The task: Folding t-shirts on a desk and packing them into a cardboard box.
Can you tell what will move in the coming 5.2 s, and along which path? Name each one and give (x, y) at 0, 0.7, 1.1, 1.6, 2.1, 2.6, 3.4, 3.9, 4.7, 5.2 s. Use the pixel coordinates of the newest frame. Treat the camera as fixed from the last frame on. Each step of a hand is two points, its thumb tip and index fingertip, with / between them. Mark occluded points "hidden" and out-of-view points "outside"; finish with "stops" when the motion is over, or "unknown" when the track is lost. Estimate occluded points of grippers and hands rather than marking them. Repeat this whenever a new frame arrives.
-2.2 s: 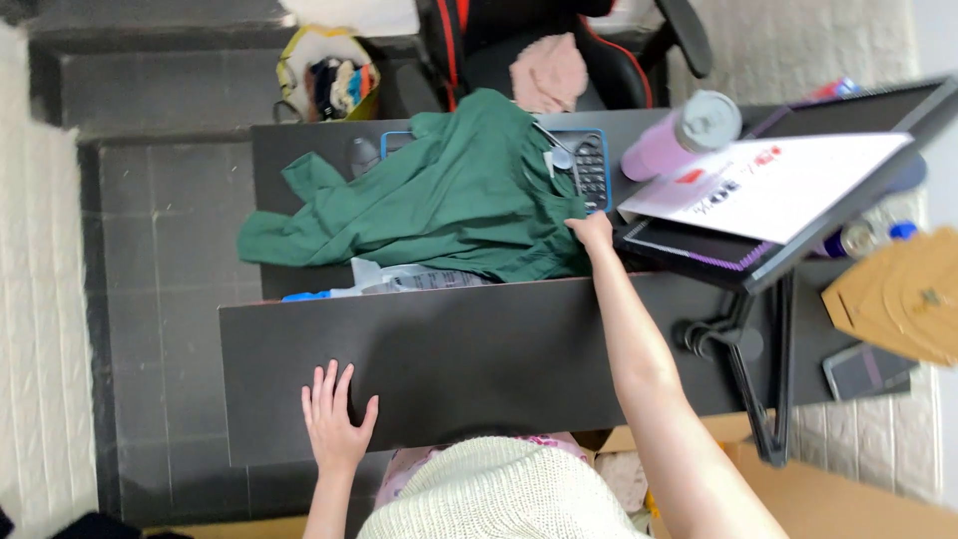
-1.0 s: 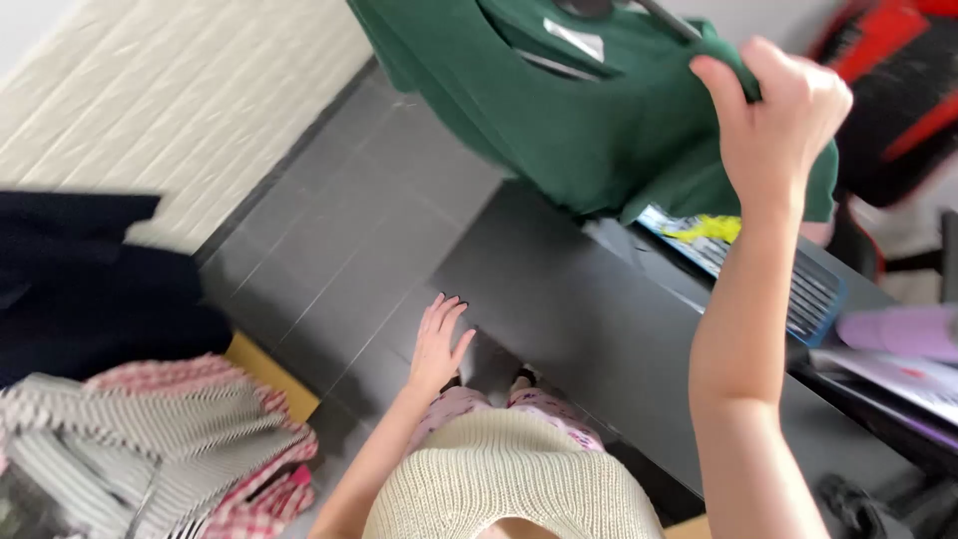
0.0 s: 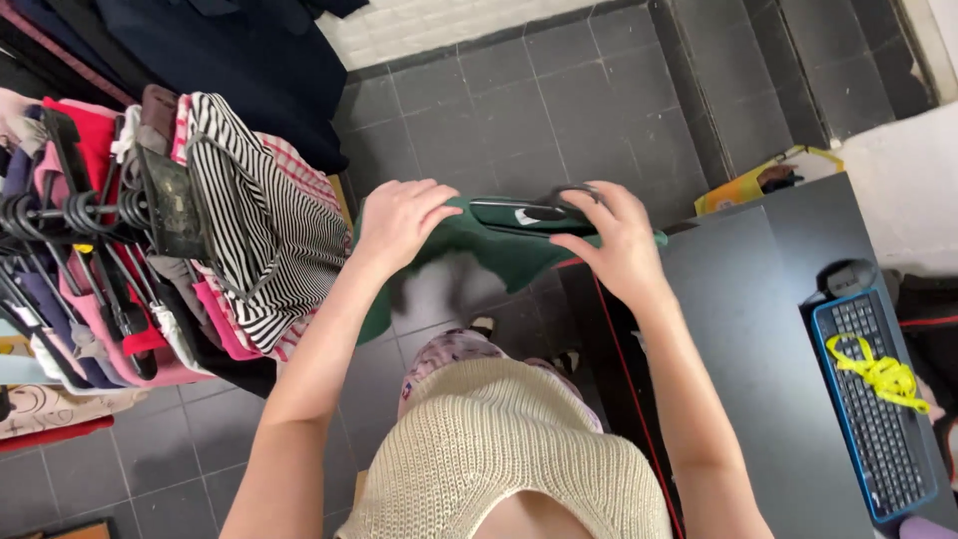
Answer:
dark green t-shirt: (486, 247) (518, 269) (584, 350) (686, 485) outside outside outside (700, 529) outside outside
black plastic hanger: (551, 213) (744, 256) (775, 387) outside outside stops
left hand: (460, 209)/(454, 200) (468, 232)/(475, 235) (596, 355)/(595, 348) (655, 473)/(649, 466) outside outside outside (759, 503)/(788, 515) (956, 535)/outside unknown
right hand: (551, 235)/(566, 198) (768, 262)/(755, 256) (775, 414)/(815, 391) outside outside outside (659, 536)/(650, 538) outside outside outside

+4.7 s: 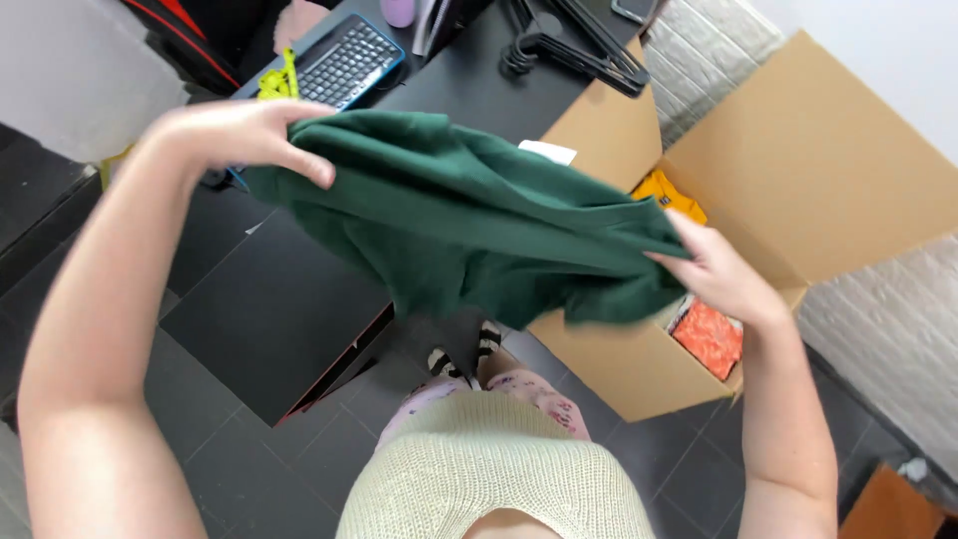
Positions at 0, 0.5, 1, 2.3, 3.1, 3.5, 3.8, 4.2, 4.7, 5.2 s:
dark green t-shirt: (472, 217) (578, 51) (358, 137) (357, 214) (354, 193) (380, 196) (363, 201) (363, 195) (372, 209) (386, 221)
right hand: (639, 251)/(626, 226) outside (402, 280)/(358, 241) (423, 94)/(427, 65) (394, 79)/(389, 41) (418, 93)/(416, 52) (432, 89)/(435, 50) (495, 129)/(489, 104) (552, 137)/(572, 126) (559, 141)/(565, 144)

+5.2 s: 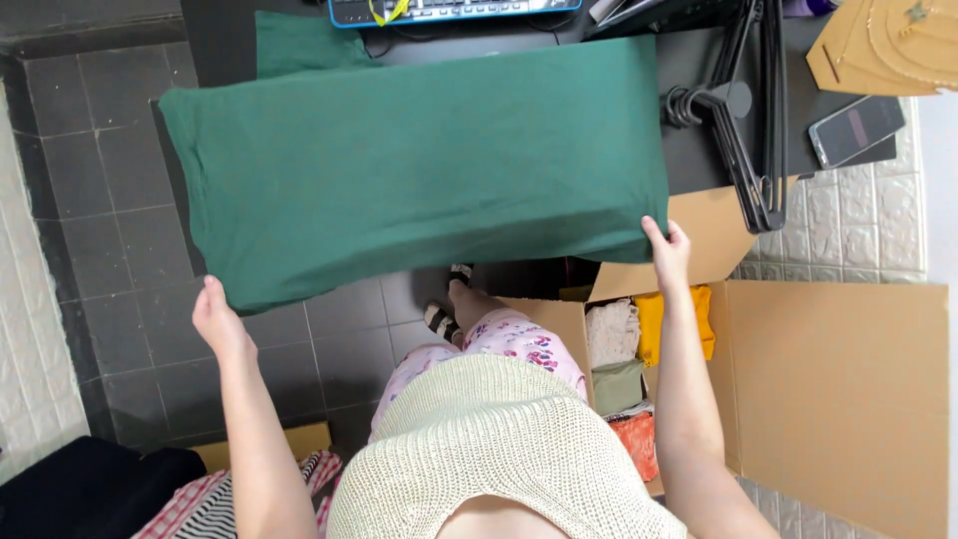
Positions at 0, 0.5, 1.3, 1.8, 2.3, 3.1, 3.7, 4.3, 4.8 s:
dark green t-shirt: (427, 165) (431, 177) (427, 215) (421, 182) (440, 141) (412, 125) (385, 149) (360, 146) (382, 139)
left hand: (212, 274)/(224, 273) (309, 320)/(292, 307) (302, 381)/(303, 378) (193, 251)/(202, 246) (194, 108)/(219, 109) (213, 242)/(198, 250) (215, 258)/(204, 270) (203, 258)/(202, 273) (205, 260)/(197, 274)
right hand: (642, 214)/(645, 220) (637, 258)/(639, 255) (673, 298)/(685, 283) (723, 190)/(716, 178) (680, 99)/(674, 90) (590, 146)/(590, 134) (263, 95)/(234, 89) (234, 82)/(219, 62) (391, 199)/(382, 205)

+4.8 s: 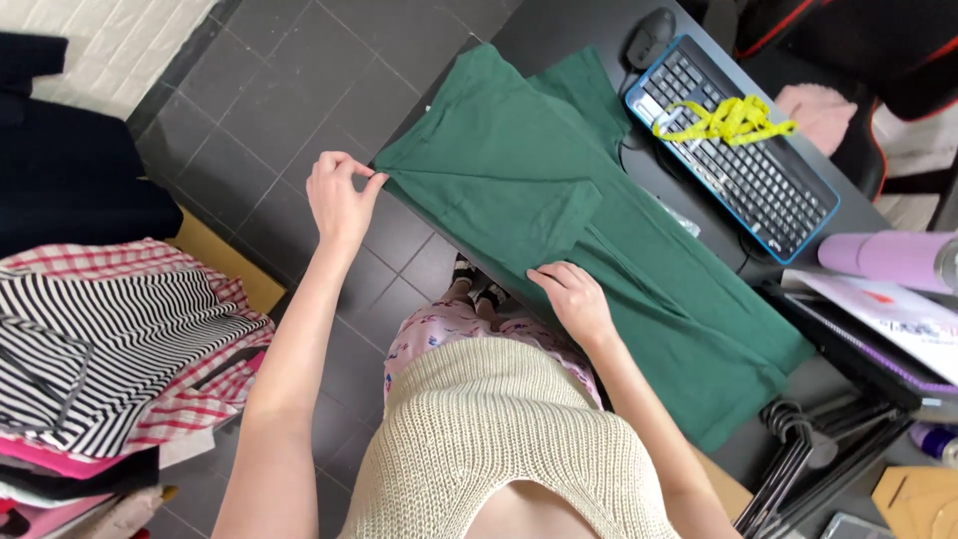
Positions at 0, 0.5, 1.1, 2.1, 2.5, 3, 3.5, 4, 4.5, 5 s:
dark green t-shirt: (584, 240) (600, 244) (612, 250) (615, 252) (623, 233) (609, 234) (648, 242) (597, 266) stops
left hand: (382, 177)/(367, 182) (504, 195)/(506, 149) (529, 241)/(533, 193) (621, 163)/(613, 132) (648, 128)/(648, 118) (593, 75)/(602, 63) (577, 40)/(584, 28) (425, 223)/(452, 177) (426, 243)/(440, 233) (418, 242)/(442, 244)
right hand: (543, 278)/(532, 274) (629, 311)/(661, 291) (682, 370)/(733, 364) (731, 345)/(750, 342) (709, 171)/(714, 170) (765, 275)/(779, 270) (840, 366)/(861, 365) (738, 425)/(744, 412) (723, 418)/(732, 405) (567, 309)/(575, 288)

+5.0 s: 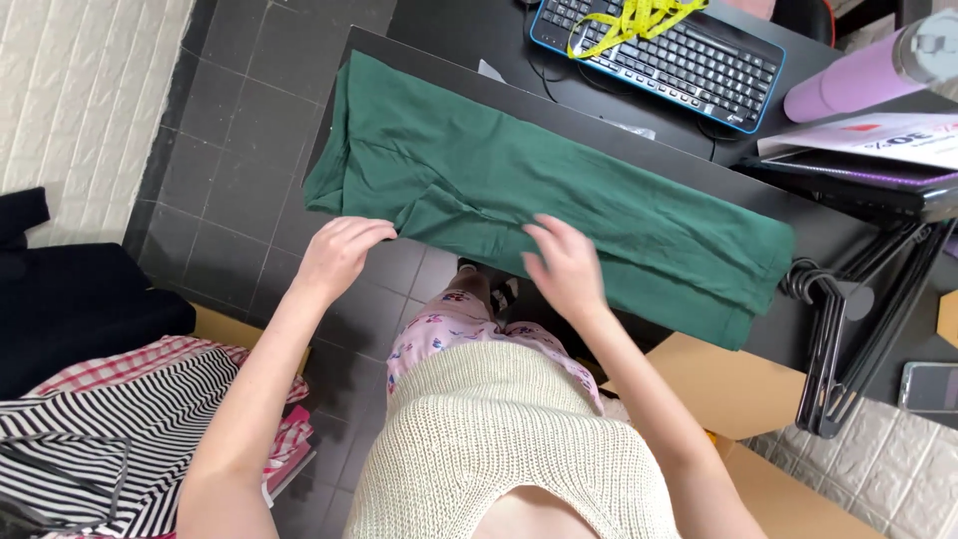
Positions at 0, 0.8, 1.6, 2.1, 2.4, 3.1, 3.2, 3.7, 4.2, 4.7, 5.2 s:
dark green t-shirt: (539, 195) (540, 192) (549, 200) (551, 190) (542, 193) (545, 193) (554, 191) (509, 164) (508, 165) (548, 175) (574, 163)
left hand: (369, 237)/(391, 231) (460, 185)/(476, 157) (440, 103)/(425, 101) (458, 139)/(461, 83) (431, 126)/(418, 58) (505, 209)/(527, 159) (509, 208)/(530, 158) (580, 153)/(593, 149) (546, 157)/(546, 121) (518, 204)/(535, 170) (496, 119)/(513, 137)
right hand: (533, 250)/(529, 226) (433, 199)/(448, 177) (524, 157)/(532, 150) (450, 185)/(477, 134) (559, 200)/(585, 174) (723, 277)/(735, 290) (746, 278)/(758, 290) (584, 210)/(599, 184) (588, 198)/(604, 189) (695, 210)/(708, 218) (551, 186)/(560, 164)

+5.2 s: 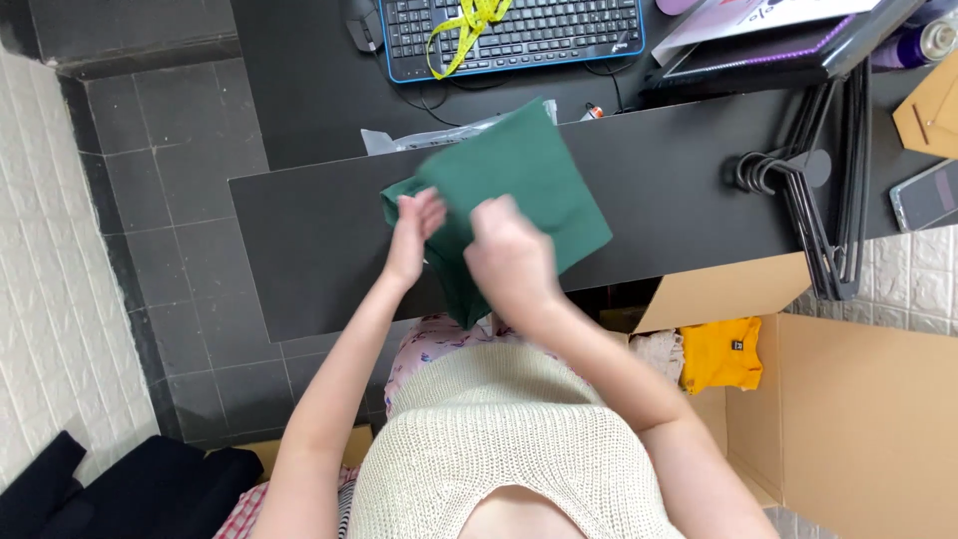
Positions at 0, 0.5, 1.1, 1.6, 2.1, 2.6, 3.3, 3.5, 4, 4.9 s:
dark green t-shirt: (501, 202) (507, 209) (513, 210) (649, 149) (597, 201) (600, 246) (693, 434) (703, 412) (742, 363) (729, 358)
left hand: (411, 200)/(436, 201) (450, 180)/(454, 137) (518, 149)/(541, 124) (563, 165)/(567, 168) (508, 183)/(517, 174) (602, 238)/(583, 204) (695, 413)/(688, 387) (718, 390)/(705, 371) (750, 342)/(744, 330) (699, 343)/(755, 341)
right hand: (492, 239)/(489, 218) (480, 239)/(490, 223) (595, 219)/(601, 201) (652, 264)/(653, 245) (622, 267)/(650, 269) (623, 275)/(635, 268) (715, 473)/(720, 458) (713, 452)/(713, 444) (736, 396)/(737, 395) (704, 377)/(752, 369)

